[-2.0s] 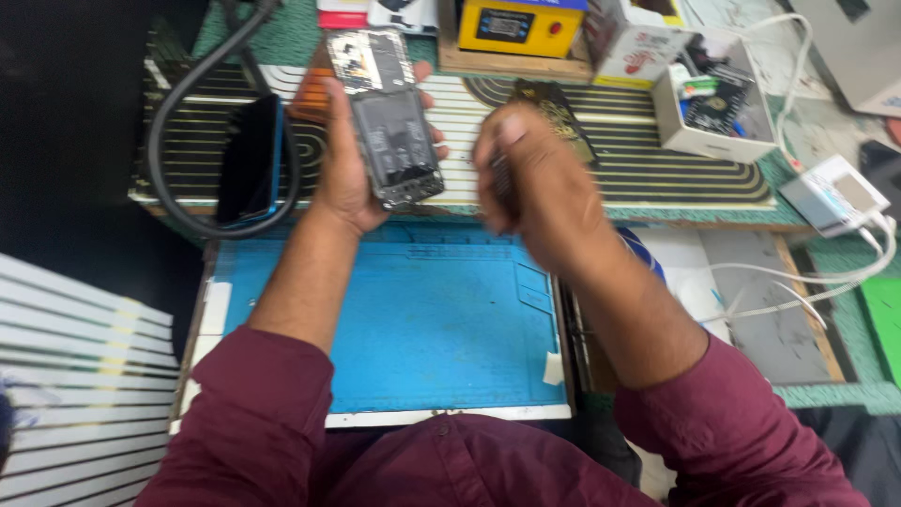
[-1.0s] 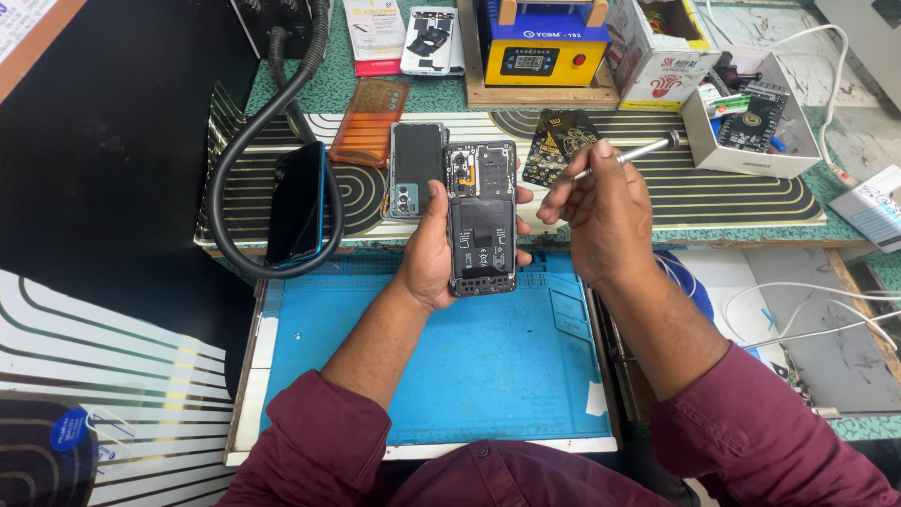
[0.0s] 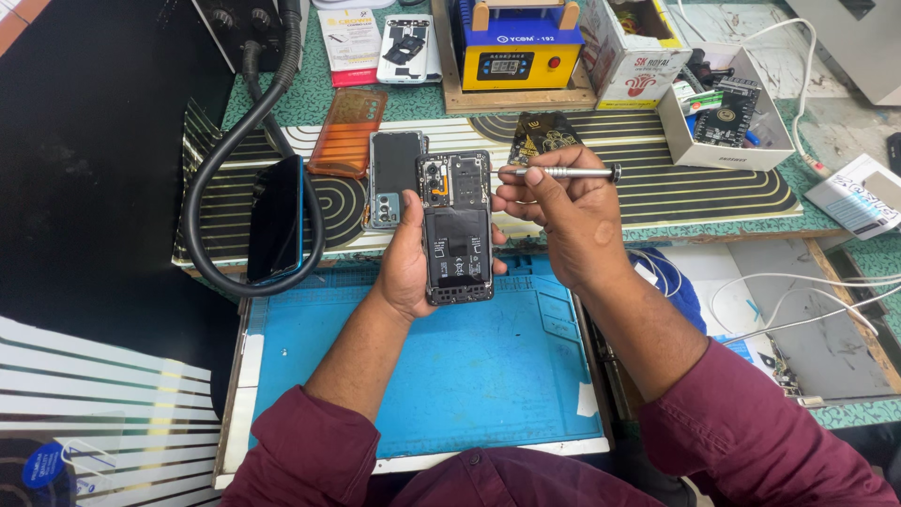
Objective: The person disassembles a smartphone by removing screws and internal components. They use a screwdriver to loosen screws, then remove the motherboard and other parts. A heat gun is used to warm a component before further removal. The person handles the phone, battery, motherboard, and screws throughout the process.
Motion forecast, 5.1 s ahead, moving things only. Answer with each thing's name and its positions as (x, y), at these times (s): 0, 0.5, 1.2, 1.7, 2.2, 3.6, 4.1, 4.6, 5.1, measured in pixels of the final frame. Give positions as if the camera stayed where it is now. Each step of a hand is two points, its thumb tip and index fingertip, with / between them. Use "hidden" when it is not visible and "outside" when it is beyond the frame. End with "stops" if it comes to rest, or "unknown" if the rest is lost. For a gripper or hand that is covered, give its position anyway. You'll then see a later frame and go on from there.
opened smartphone: (456, 227) (457, 227) (456, 226) (459, 228) (457, 230) (459, 232) (460, 235) stops
silver precision screwdriver: (563, 172) (560, 173) (563, 170) (561, 170) (551, 172) (572, 167) (583, 166) (591, 156) (568, 158)
black motherboard cover: (455, 183) (455, 185) (455, 182) (458, 186) (457, 188) (463, 192) (466, 196) (481, 208) (472, 202)
left hand: (402, 190)/(488, 201) (403, 191)/(487, 198) (403, 186)/(487, 203) (408, 191)/(487, 201) (409, 193)/(484, 204) (411, 189)/(497, 211) (413, 196)/(492, 205) (430, 200)/(499, 213) (420, 195)/(496, 212)
right hand: (530, 171)/(535, 165) (532, 168)/(536, 167) (538, 164)/(535, 164) (535, 164)/(537, 161) (535, 167)/(531, 168) (549, 159)/(551, 160) (546, 164)/(554, 159) (556, 165)/(557, 164) (543, 161)/(545, 173)

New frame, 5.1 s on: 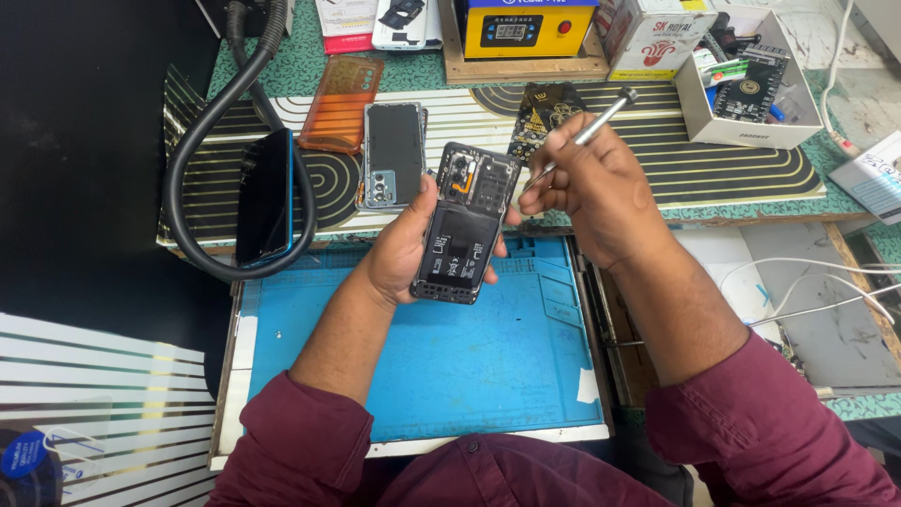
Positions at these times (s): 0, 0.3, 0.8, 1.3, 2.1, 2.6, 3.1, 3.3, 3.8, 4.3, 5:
opened smartphone: (466, 223) (458, 212) (465, 210) (472, 216) (451, 179) (448, 171) stops
silver precision screwdriver: (584, 134) (580, 150) (595, 150) (536, 181) (481, 106) (463, 78) (460, 78) (472, 71) (481, 63) stops
black motherboard cover: (477, 182) (460, 166) (465, 164) (474, 169) (442, 126) (438, 117) (440, 117) (448, 118) (446, 117) (451, 115) (443, 116)
left hand: (421, 173)/(502, 192) (399, 165)/(488, 166) (410, 166)/(494, 167) (427, 171)/(502, 182) (408, 130)/(481, 142) (407, 119)/(470, 137) (415, 116)/(474, 140) (418, 124)/(476, 139) (417, 117)/(478, 138) (418, 117)/(482, 133) (409, 113)/(480, 128)
right hand: (556, 137)/(558, 151) (572, 135)/(549, 161) (613, 110)/(558, 146) (515, 176)/(525, 169) (454, 122)/(491, 48) (441, 85)/(469, 43) (452, 84)/(445, 13) (453, 84)/(460, 20) (456, 65)/outside (461, 89)/(468, 9) (464, 101)/(471, 2)

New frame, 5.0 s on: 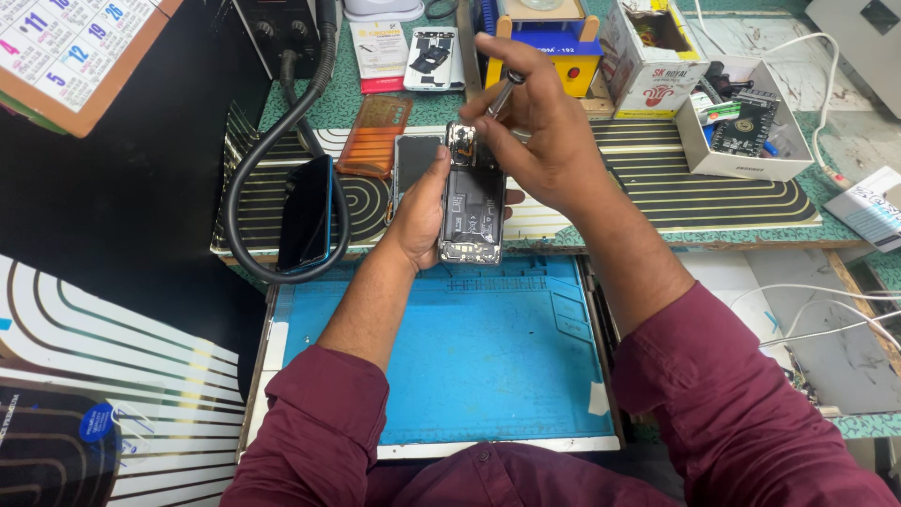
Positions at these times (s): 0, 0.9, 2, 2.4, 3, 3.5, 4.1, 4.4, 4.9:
opened smartphone: (473, 194) (472, 192) (462, 182) (459, 179) (459, 186) (460, 190) (463, 191) stops
silver precision screwdriver: (498, 100) (503, 94) (427, 250) (501, 217) (558, 137) (556, 142) (556, 136) (557, 135) (545, 136)
black motherboard cover: (467, 146) (471, 148) (458, 144) (462, 139) (460, 143) (463, 148) (466, 149) (465, 152) (474, 188)
left hand: (439, 143)/(499, 157) (435, 145)/(494, 150) (418, 144)/(480, 147) (419, 137)/(487, 150) (421, 138)/(486, 138) (418, 138)/(488, 146) (424, 141)/(488, 146) (425, 143)/(489, 149) (431, 148)/(489, 155)
right hand: (487, 132)/(494, 54) (480, 121)/(512, 38) (452, 260)/(410, 239) (487, 166)/(458, 232) (596, 99)/(551, 127) (556, 119)/(537, 137) (511, 136)/(501, 136) (509, 136)/(498, 137) (491, 146)/(492, 153)

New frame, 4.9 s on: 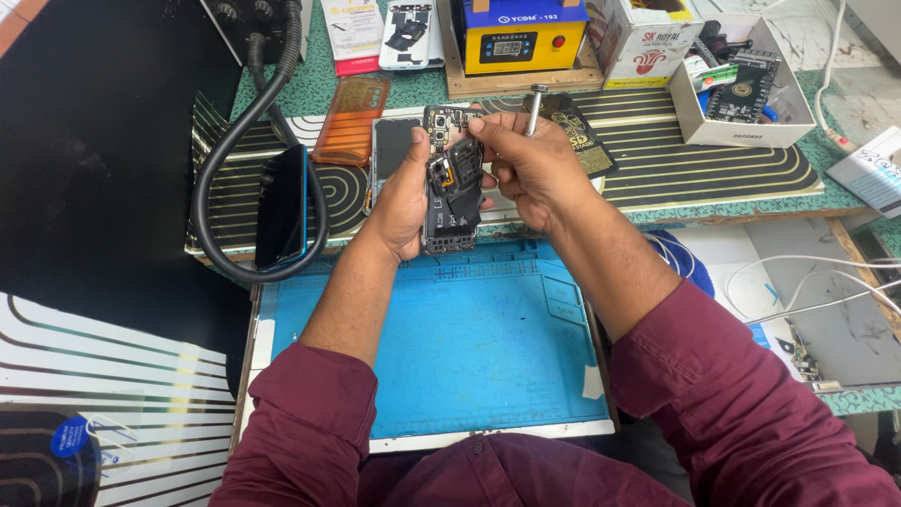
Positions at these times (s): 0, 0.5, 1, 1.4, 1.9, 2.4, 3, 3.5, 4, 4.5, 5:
opened smartphone: (452, 179) (442, 177) (441, 174) (434, 172) (436, 172) (439, 172) (431, 169) (423, 156) (441, 129) (447, 143) (433, 136)
silver precision screwdriver: (534, 113) (497, 124) (477, 149) (562, 74) (531, 126) (533, 105) (504, 142) (463, 181) (482, 160) (525, 135) (507, 149)
black motherboard cover: (458, 172) (447, 177) (455, 183) (513, 107) (494, 145) (479, 144) (479, 144) hidden hidden hidden hidden
left hand: (412, 130)/(475, 135) (404, 123)/(468, 136) (402, 121)/(465, 142) (381, 123)/(451, 118) (377, 119)/(454, 116) (378, 120)/(460, 118) (371, 121)/(446, 114) (370, 124)/(434, 112) (418, 136)/(446, 106) (418, 136)/(473, 126) (390, 124)/(455, 113)
right hand: (475, 125)/(478, 133) (456, 152)/(462, 129) (453, 185)/(459, 142) (537, 91)/(543, 90) (508, 139)/(503, 131) (498, 108)/(494, 108) (489, 153)/(492, 147) (430, 229)/(460, 146) (450, 202)/(476, 129) (489, 141)/(497, 139) (474, 167)/(474, 156)

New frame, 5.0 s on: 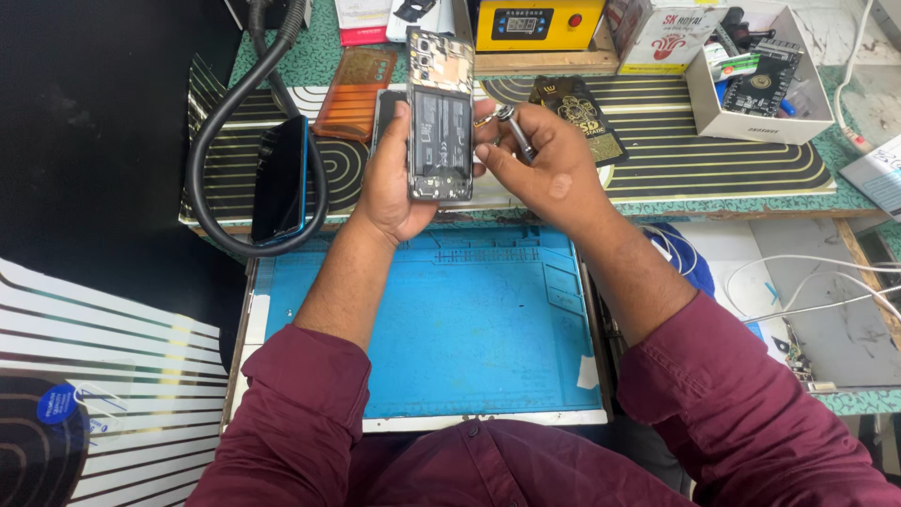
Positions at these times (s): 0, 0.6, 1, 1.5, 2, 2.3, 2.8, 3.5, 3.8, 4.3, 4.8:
opened smartphone: (441, 115) (470, 139) (469, 140) (470, 139) (470, 142) (469, 142) (467, 142) (467, 143) (466, 141) (469, 144) (469, 148)
silver precision screwdriver: (518, 134) (536, 131) (534, 128) (539, 127) (541, 120) (538, 120) (537, 122) (604, 129) (591, 142) (578, 123) (541, 144)
left hand: (396, 101)/(465, 92) (436, 122)/(490, 112) (438, 124)/(491, 117) (437, 124)/(490, 118) (437, 124)/(492, 121) (439, 122)/(494, 124) (436, 124)/(489, 118) (432, 120)/(494, 112) (429, 119)/(490, 113) (431, 122)/(488, 116) (438, 127)/(489, 118)
right hand: (482, 151)/(483, 140) (497, 131)/(503, 115) (497, 134)/(500, 123) (496, 133)/(501, 122) (495, 135)/(497, 128) (495, 135)/(498, 132) (494, 135)/(499, 127) (622, 78)/(565, 79) (623, 87)/(576, 95) (547, 122)/(530, 111) (491, 142)/(495, 128)

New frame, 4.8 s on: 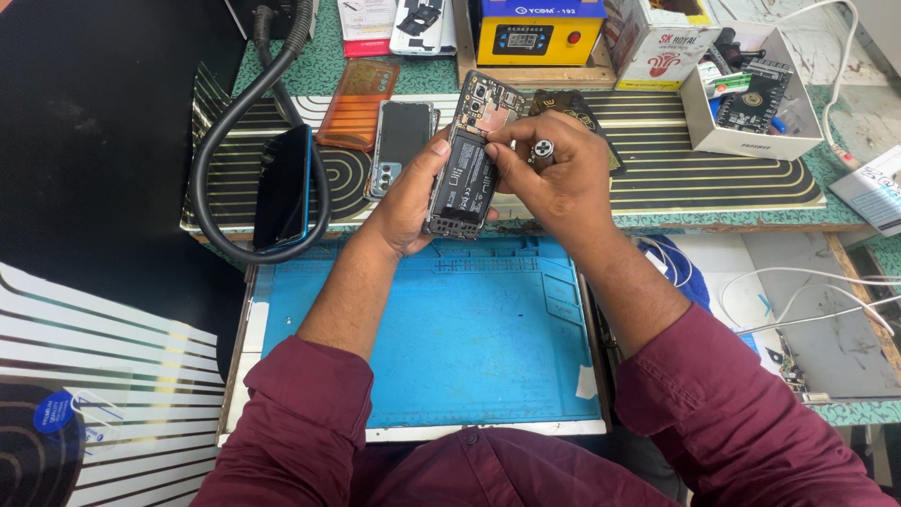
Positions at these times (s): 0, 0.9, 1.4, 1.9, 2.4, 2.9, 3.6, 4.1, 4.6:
left hand: (442, 136)/(491, 128) (451, 142)/(497, 130) (451, 142)/(497, 129) (450, 142)/(498, 129) (455, 146)/(496, 135) stops

